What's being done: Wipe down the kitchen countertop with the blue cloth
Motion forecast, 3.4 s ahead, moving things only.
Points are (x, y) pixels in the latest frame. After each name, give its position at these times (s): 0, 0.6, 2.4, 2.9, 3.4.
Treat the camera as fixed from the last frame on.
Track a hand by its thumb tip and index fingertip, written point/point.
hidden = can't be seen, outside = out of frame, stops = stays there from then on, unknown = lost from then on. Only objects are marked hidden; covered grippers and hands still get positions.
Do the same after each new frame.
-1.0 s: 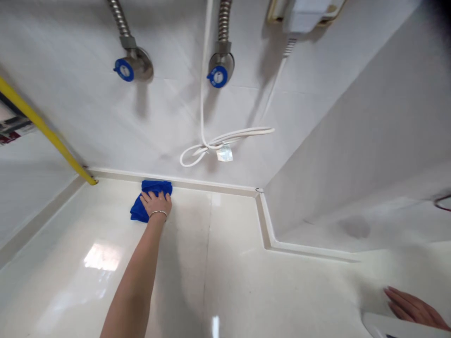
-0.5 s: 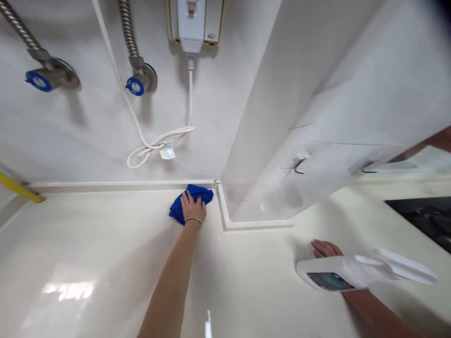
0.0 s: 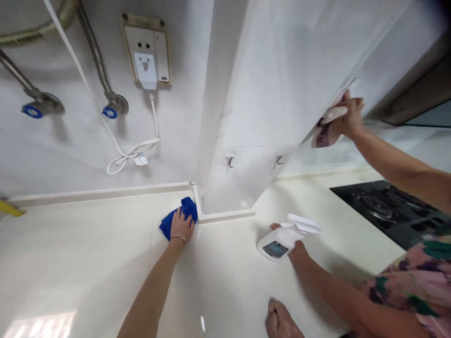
blue cloth: (179, 219) (221, 325) outside (176, 330) (178, 319)
left hand: (192, 221)/(191, 216) outside/(235, 329) outside unknown

